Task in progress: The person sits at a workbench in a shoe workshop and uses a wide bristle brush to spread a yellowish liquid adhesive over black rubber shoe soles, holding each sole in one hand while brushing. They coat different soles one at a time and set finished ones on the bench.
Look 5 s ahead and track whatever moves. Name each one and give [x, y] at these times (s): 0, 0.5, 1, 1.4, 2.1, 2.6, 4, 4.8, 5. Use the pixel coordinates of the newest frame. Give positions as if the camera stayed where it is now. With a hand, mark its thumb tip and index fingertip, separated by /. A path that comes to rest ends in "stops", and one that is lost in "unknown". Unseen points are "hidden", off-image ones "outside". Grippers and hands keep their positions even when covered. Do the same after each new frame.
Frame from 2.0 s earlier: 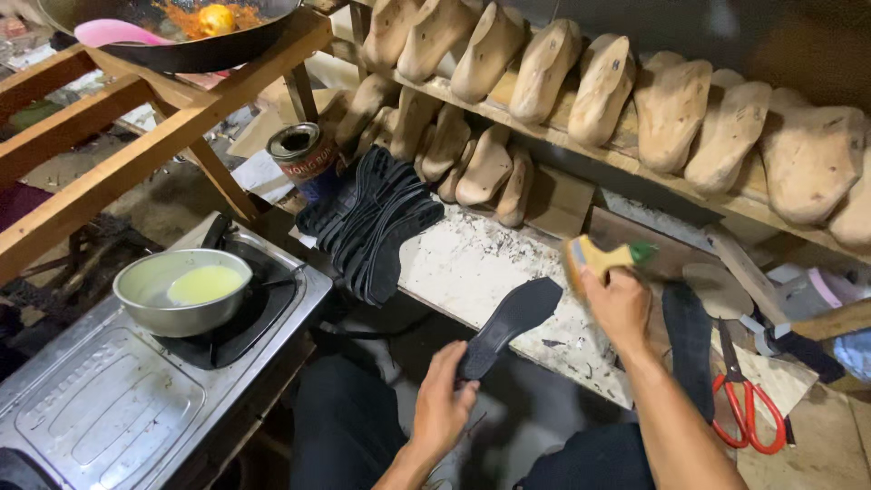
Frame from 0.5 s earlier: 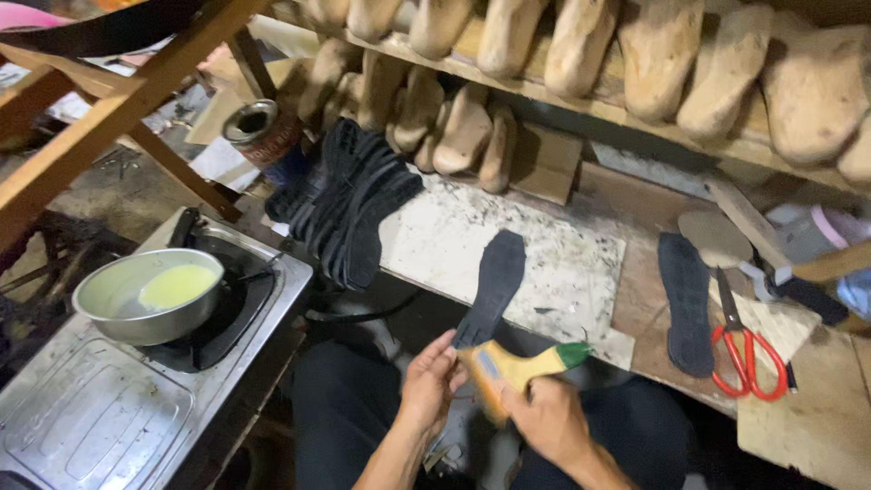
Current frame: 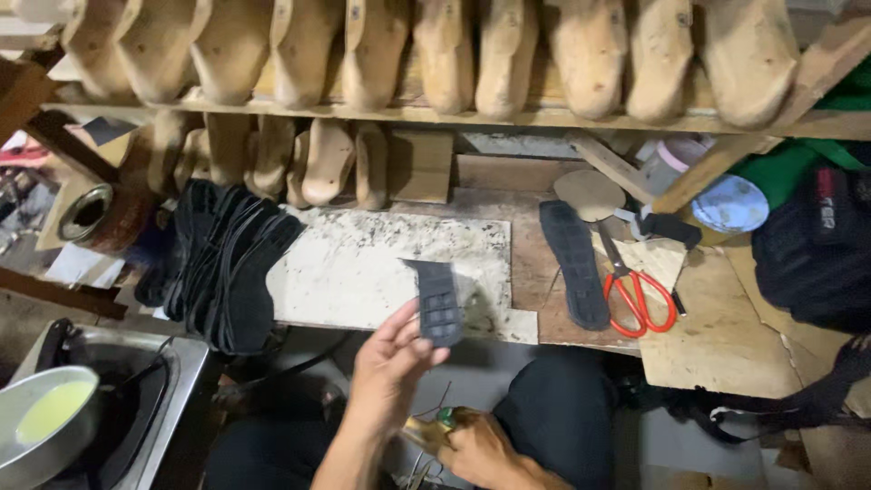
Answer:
wide bristle brush with green-tipped handle: [430, 431] [418, 428] [438, 427] [429, 422] [456, 370] [418, 233] [435, 204] [440, 296] [439, 339]
black rubber shoe sole: [437, 299] [577, 263] [575, 253] stops
black rubber shoe sole: [255, 279] [255, 279] [255, 279] [308, 289] [385, 303] [394, 318] [401, 307] [404, 305] [409, 297]
left hand: [421, 341]/[417, 302] [580, 323]/[572, 292] [493, 287]/[487, 262] [290, 237]/[294, 206] [354, 354]/[337, 329] [374, 389]/[371, 365] [372, 377]/[374, 354] [378, 363]/[379, 340] [383, 366]/[383, 343]
right hand: [438, 448]/[431, 431] [451, 459]/[442, 444] [448, 442]/[434, 425] [427, 437]/[424, 423] [449, 381]/[445, 365] [417, 253]/[438, 261] [418, 220]/[434, 215] [426, 314]/[438, 312] [421, 363]/[429, 360]

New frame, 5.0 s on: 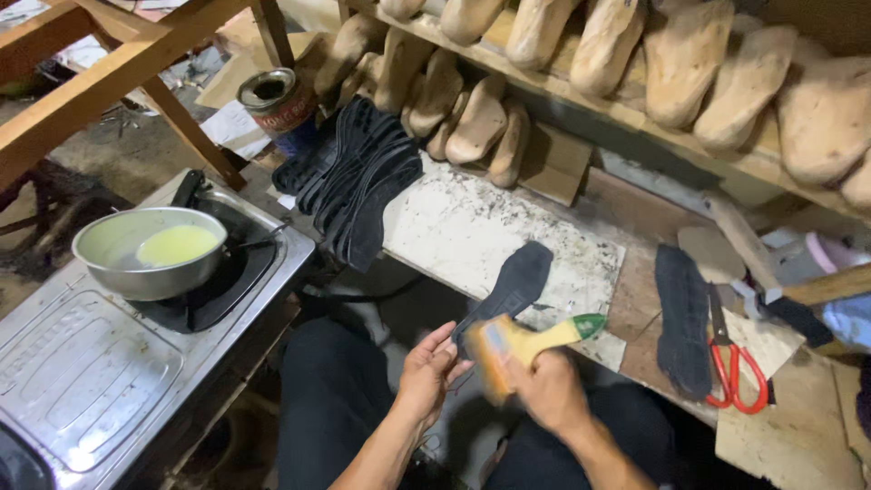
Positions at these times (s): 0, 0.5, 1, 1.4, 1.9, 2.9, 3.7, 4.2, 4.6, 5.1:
wide bristle brush with green-tipped handle: [523, 346] [530, 391] [507, 411] [539, 331] [545, 247] [604, 235] [535, 245] [522, 387] [474, 404] [478, 405]
black rubber shoe sole: [506, 295] [513, 290] [517, 285] [516, 287] [504, 295] [509, 281] [482, 308] [467, 278] [673, 322] [685, 317]
left hand: [454, 347]/[457, 325] [451, 351]/[473, 318] [471, 317]/[471, 313] [460, 329]/[459, 310] [463, 329]/[466, 312] [470, 342]/[472, 308] [442, 334]/[446, 321] [449, 326]/[443, 302] [653, 360]/[638, 333] [689, 398]/[658, 367]
right hand: [499, 361]/[503, 361] [513, 404]/[518, 407] [493, 423]/[499, 425] [518, 343]/[517, 330] [539, 258]/[551, 253] [583, 241]/[594, 246] [529, 251]/[538, 248] [508, 398]/[507, 384] [471, 437]/[473, 427] [475, 437]/[483, 428]

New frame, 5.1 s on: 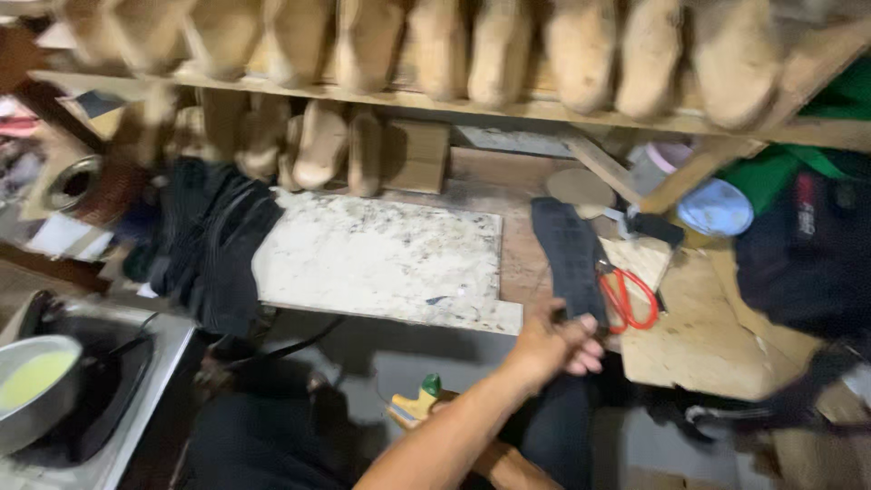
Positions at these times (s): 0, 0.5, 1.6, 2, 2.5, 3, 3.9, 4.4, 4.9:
wide bristle brush with green-tipped handle: [418, 403] [418, 395] [437, 371] [403, 297] [438, 232] [427, 339] [421, 345] [426, 245] [452, 202]
black rubber shoe sole: [240, 265] [240, 265] [382, 286] [390, 286] [394, 298] [411, 277] [418, 275] [410, 302] [415, 287]
left hand: [587, 323]/[562, 303] [346, 228]/[329, 200] [335, 321]/[327, 313] [351, 350]/[349, 333] [366, 355]/[365, 338] [385, 351]/[380, 328] [390, 355]/[386, 334] [396, 350]/[389, 330] [392, 357]/[383, 336]
right hand: [421, 435]/[429, 423] [420, 415]/[431, 400] [428, 387]/[433, 386] [401, 311]/[418, 307] [422, 253]/[441, 255] [419, 342]/[434, 340] [404, 363]/[418, 348] [420, 260]/[434, 253] [437, 212]/[448, 207]

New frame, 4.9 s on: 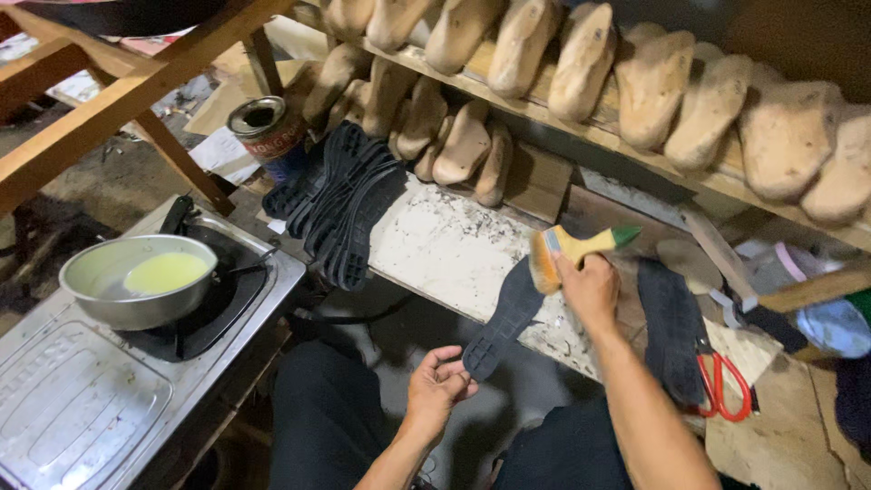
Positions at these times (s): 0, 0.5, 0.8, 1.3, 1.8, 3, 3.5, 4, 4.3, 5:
wide bristle brush with green-tipped handle: [572, 249] [513, 318] [578, 233] [664, 286] [577, 295] [524, 298] [598, 255] [473, 329] [547, 230] [504, 364]
black rubber shoe sole: [508, 316] [504, 314] [501, 319] [497, 314] [476, 344] [480, 341] [496, 319] [484, 299] [469, 318] [440, 311]
left hand: [465, 374]/[459, 350] [464, 381]/[457, 358] [463, 380]/[455, 348] [447, 340]/[454, 339] [411, 389]/[415, 379] [438, 382]/[440, 363] [456, 382]/[445, 337] [429, 359]/[436, 342] [421, 361]/[430, 345] [396, 352]/[408, 331]
right hand: [554, 254]/[563, 252] [509, 333]/[511, 324] [560, 238]/[574, 237] [636, 283]/[636, 284] [555, 304]/[563, 304] [510, 305]/[529, 312] [579, 259]/[595, 260] [474, 344]/[474, 330] [525, 241]/[533, 239] [510, 371]/[508, 352]

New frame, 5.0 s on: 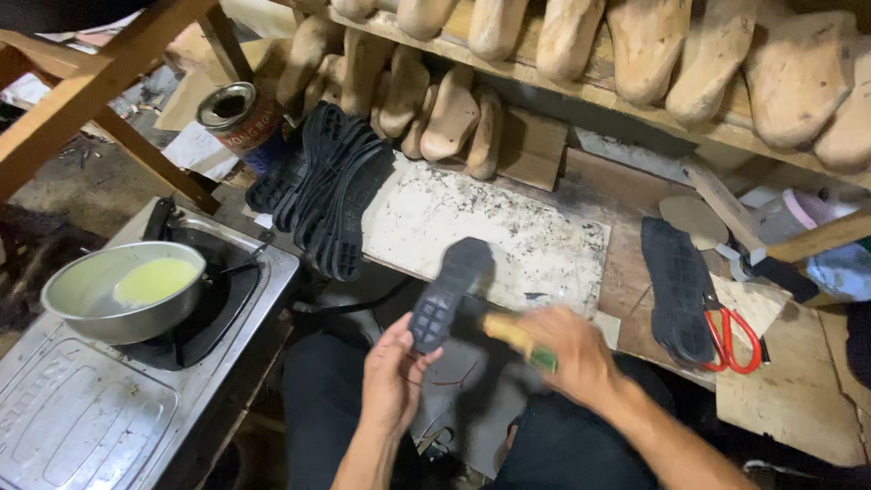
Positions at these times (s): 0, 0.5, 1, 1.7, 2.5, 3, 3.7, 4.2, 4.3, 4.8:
wide bristle brush with green-tipped handle: [517, 339] [498, 376] [482, 408] [458, 391] [473, 393] [508, 388] [530, 211] [503, 318] [524, 295] [498, 373]
black rubber shoe sole: [448, 293] [594, 303] [677, 304] [670, 285] stops
black rubber shoe sole: [352, 214] [352, 214] [352, 214] [352, 214] [352, 214] [412, 280] [474, 299] [477, 297] [474, 302] [487, 295]
left hand: [407, 337]/[418, 315] [567, 339]/[569, 307] [675, 366]/[655, 335] [655, 352]/[643, 317] [339, 269]/[312, 248] [396, 343]/[383, 318] [428, 358]/[428, 336] [431, 358]/[436, 335] [433, 358]/[438, 334] [438, 346]/[444, 321]
right hand: [524, 346]/[521, 326] [478, 428]/[480, 422] [482, 423]/[484, 415] [485, 410]/[488, 402] [476, 411]/[488, 406] [504, 402]/[498, 389] [519, 227]/[526, 219] [492, 330]/[501, 327] [500, 325]/[507, 328] [492, 374]/[490, 357]

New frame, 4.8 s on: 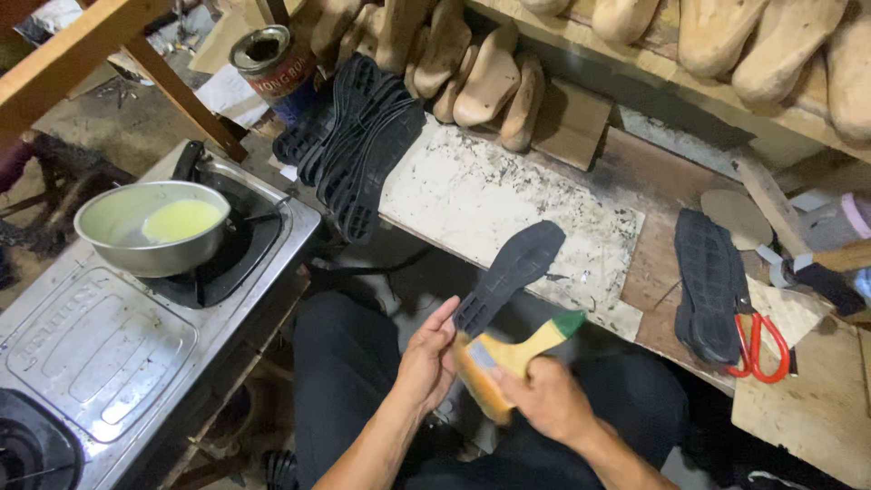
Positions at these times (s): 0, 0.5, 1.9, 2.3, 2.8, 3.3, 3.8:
wide bristle brush with green-tipped handle: [512, 357] [519, 325] [515, 308] [634, 191] [579, 235] [532, 230] [515, 253]
black rubber shoe sole: [509, 276] [521, 269] [517, 270] [510, 278] [491, 267] [499, 261] [513, 243]
left hand: [453, 322]/[461, 298] [464, 332]/[467, 296] [465, 316]/[471, 295] [464, 320]/[454, 289] [459, 300]/[469, 289] [461, 302]/[470, 284] [459, 295]/[475, 287]
right hand: [505, 357]/[505, 340] [511, 337]/[516, 339] [498, 337]/[508, 330] [609, 194]/[618, 209] [560, 244]/[565, 242] [527, 241]/[543, 254] [505, 267]/[527, 275]

